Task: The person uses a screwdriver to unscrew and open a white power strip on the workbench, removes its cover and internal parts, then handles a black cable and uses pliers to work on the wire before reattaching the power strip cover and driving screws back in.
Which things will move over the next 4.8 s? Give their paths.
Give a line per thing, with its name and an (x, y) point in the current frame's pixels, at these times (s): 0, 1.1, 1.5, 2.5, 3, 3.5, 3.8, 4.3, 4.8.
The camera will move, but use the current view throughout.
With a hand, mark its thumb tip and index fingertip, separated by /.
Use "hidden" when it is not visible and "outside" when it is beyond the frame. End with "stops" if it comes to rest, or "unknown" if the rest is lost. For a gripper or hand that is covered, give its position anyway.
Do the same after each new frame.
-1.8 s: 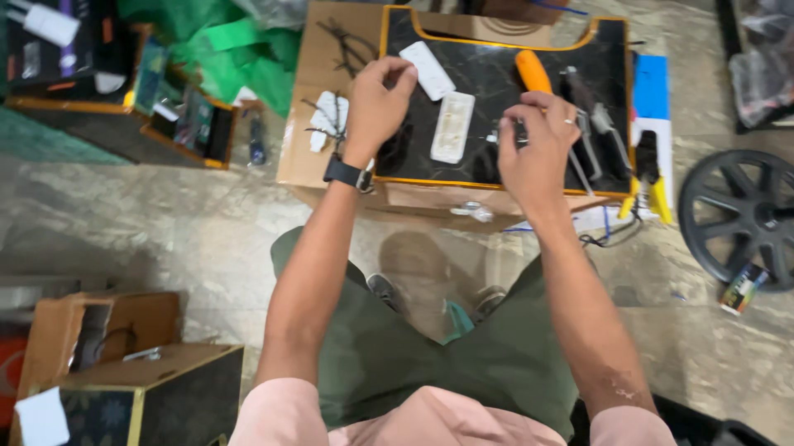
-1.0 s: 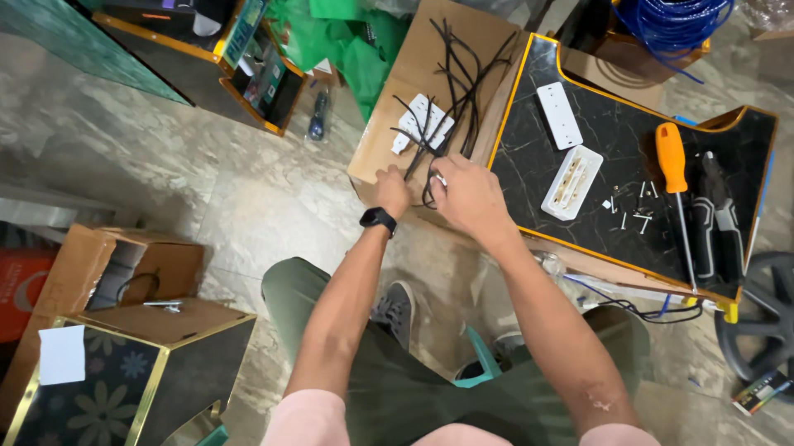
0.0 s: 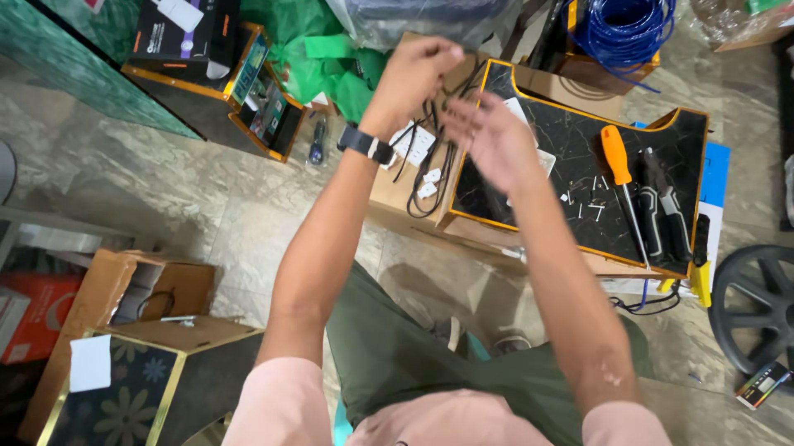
black cable: (442, 89) (503, 89) (464, 194) (470, 229) (479, 240) (507, 252) (513, 249) (520, 249) (526, 253)
black and grey pliers: (661, 201) (661, 201) (661, 201) (661, 201) (661, 201) (648, 195) (619, 186) (590, 195) (587, 197)
left hand: (457, 54)/(460, 58) (374, 81)/(374, 73) (517, 77)/(527, 66) (512, 153)/(515, 151) (513, 159)/(509, 148) (547, 154)/(543, 149) (550, 157)/(542, 153) (554, 168)/(550, 167) (555, 175)/(554, 167)
right hand: (479, 108)/(472, 97) (539, 38)/(517, 38) (469, 139)/(453, 139) (527, 167)/(529, 174) (556, 174)/(568, 172) (636, 200)/(649, 205) (609, 202)/(598, 205) (558, 241)/(552, 201) (554, 238)/(549, 203)

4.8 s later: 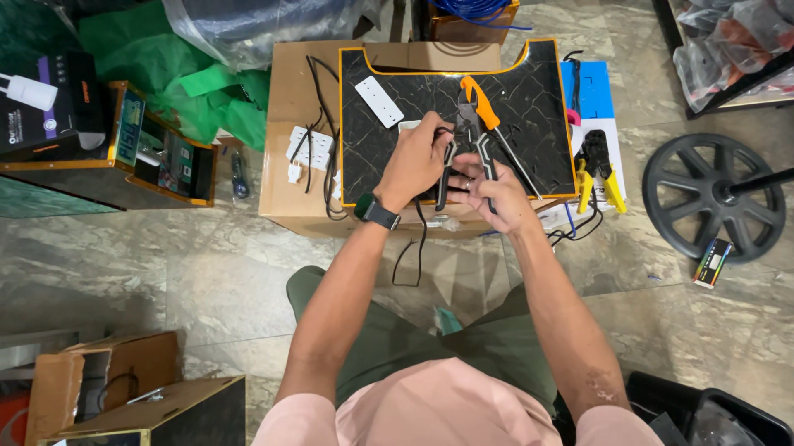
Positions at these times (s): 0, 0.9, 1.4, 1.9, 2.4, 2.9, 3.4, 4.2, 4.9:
black and grey pliers: (466, 146) (464, 144) (461, 144) (461, 143) (462, 137) (495, 133) (491, 133) (482, 138) (479, 133)
white power strip body: (408, 126) hidden hidden hidden hidden (428, 151) (451, 152) (439, 154) hidden
left hand: (449, 134)/(446, 127) (452, 129)/(443, 124) (449, 128)/(442, 122) (450, 129)/(441, 123) (455, 149)/(445, 134) (439, 117)/(422, 139) (444, 131)/(430, 140) (462, 117)/(461, 109) (461, 115)/(455, 110)
right hand: (473, 192)/(458, 161) (469, 188)/(455, 160) (464, 187)/(451, 166) (463, 183)/(454, 170) (473, 181)/(464, 169) (483, 176)/(481, 153) (479, 177)/(474, 155) (483, 176)/(482, 115) (474, 181)/(479, 110)

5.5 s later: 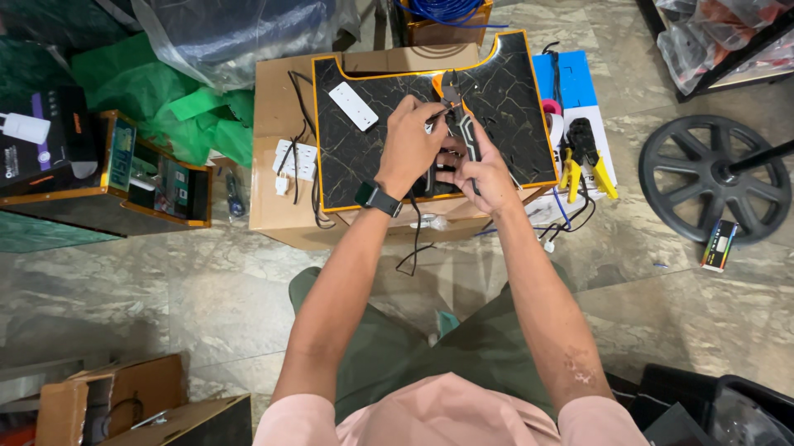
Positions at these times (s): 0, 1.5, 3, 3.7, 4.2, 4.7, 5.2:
black cable: (417, 213) (408, 212) (420, 211) (434, 210) (426, 211) stops
black and grey pliers: (454, 126) (459, 129) (474, 132) (472, 134) (471, 138) stops
left hand: (442, 121)/(444, 104) (448, 140)/(431, 132) (454, 132)/(445, 108) (450, 125)/(448, 116) (450, 133)/(446, 122) stops
right hand: (459, 175)/(460, 107) (464, 169)/(461, 117) (493, 177)/(480, 115) (489, 185)/(477, 110) (483, 186)/(472, 133) (477, 185)/(469, 137) (476, 184)/(468, 139)

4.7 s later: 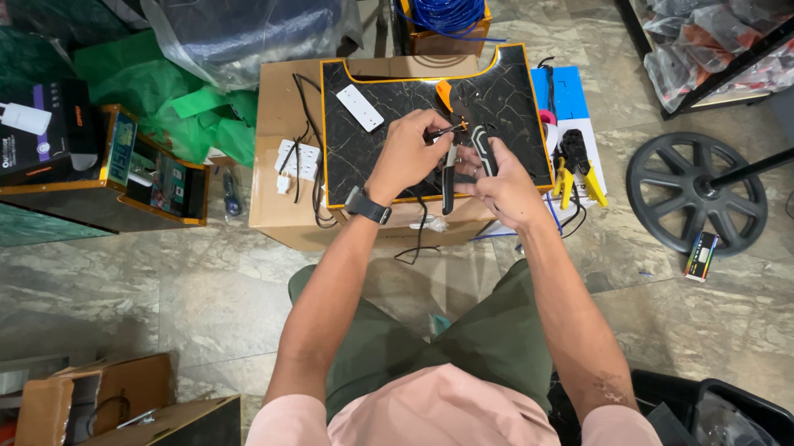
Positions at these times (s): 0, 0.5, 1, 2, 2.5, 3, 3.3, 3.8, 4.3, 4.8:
black cable: (423, 211) (421, 211) (418, 210) (413, 209) (413, 209) (402, 209) (397, 216) (402, 216) (406, 216) (412, 216)
black and grey pliers: (466, 144) (466, 144) (467, 145) (464, 147) (470, 147) (471, 145) (464, 153) (520, 127) (506, 125) (501, 128)
white power strip body: hidden hidden hidden hidden hidden (427, 137) (427, 137) (427, 137) (427, 137) (416, 151)
left hand: (450, 136)/(447, 129) (449, 136)/(448, 129) (451, 139)/(449, 130) (448, 141)/(441, 133) (454, 148)/(443, 139) (456, 156)/(438, 152) (450, 159)/(432, 152) (408, 131)/(393, 130) (391, 132)/(397, 132) (395, 130)/(402, 130)
right hand: (475, 189)/(468, 143) (473, 189)/(467, 145) (475, 192)/(467, 143) (473, 191)/(465, 144) (469, 186)/(461, 155) (477, 198)/(466, 158) (468, 200)/(458, 160) (511, 159)/(514, 136) (510, 147)/(518, 129) (449, 162)/(419, 135)

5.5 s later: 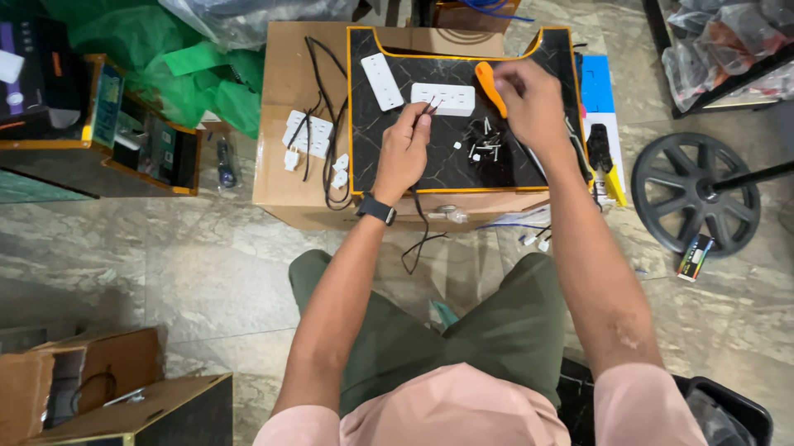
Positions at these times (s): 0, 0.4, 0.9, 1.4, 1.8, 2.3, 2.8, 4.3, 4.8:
black cable: (419, 208) (416, 214) (413, 208) (428, 200) (436, 201) stops
small metal terminal piece: hidden (483, 140) (481, 123) (467, 127) (468, 129) (467, 130) (464, 128) stops
left hand: (426, 117)/(430, 111) (437, 125)/(435, 117) (437, 127)/(439, 123) (448, 137)/(450, 132) (461, 146)/(458, 144) (460, 143)/(458, 135) (456, 139)/(453, 130) stops
right hand: (497, 83)/(499, 75) (485, 144)/(488, 140) (487, 120)/(488, 123) (475, 135)/(470, 131) (471, 135)/(469, 135) (471, 135)/(469, 134) (469, 136)/(468, 134) (464, 128)/(465, 122) (464, 129)/(466, 119)

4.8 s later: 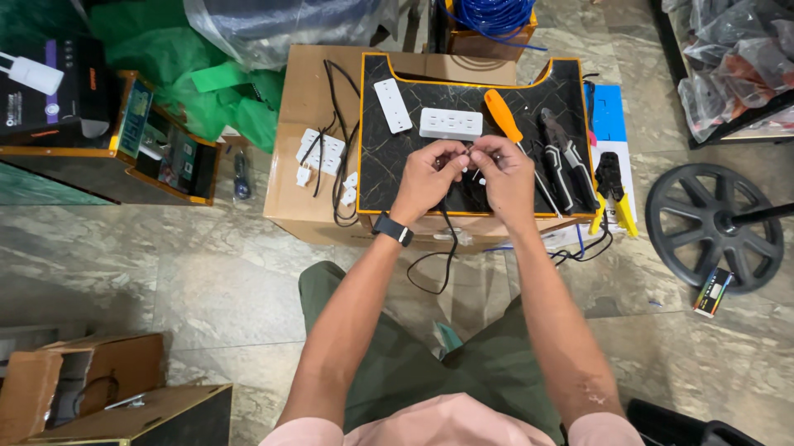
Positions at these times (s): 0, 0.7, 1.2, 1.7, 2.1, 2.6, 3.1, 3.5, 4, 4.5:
black cable: (447, 219) (438, 218) (432, 221) (428, 222) (431, 217) (433, 217) (436, 220) (440, 218) (440, 220) (457, 222)
small metal terminal piece: (468, 150) (464, 157) (455, 156) (453, 157) (462, 157) (463, 156) (467, 162) (469, 165) (472, 167) (458, 166)
left hand: (465, 159)/(465, 153) (460, 158)/(457, 157) (453, 157)/(448, 157) (448, 156)/(443, 156) (456, 156)/(440, 154) (455, 161)/(429, 157) (456, 162)/(429, 161) (463, 167)/(434, 168) (464, 167)/(436, 166) (456, 161)/(457, 155)
right hand: (473, 153)/(475, 144) (469, 161)/(472, 157) (464, 173)/(460, 156) (467, 170)/(460, 159) (467, 168)/(462, 154) (466, 159)/(470, 159) (476, 171)/(477, 161) (474, 163)/(470, 170) (479, 170)/(484, 176) (505, 159)/(500, 163)

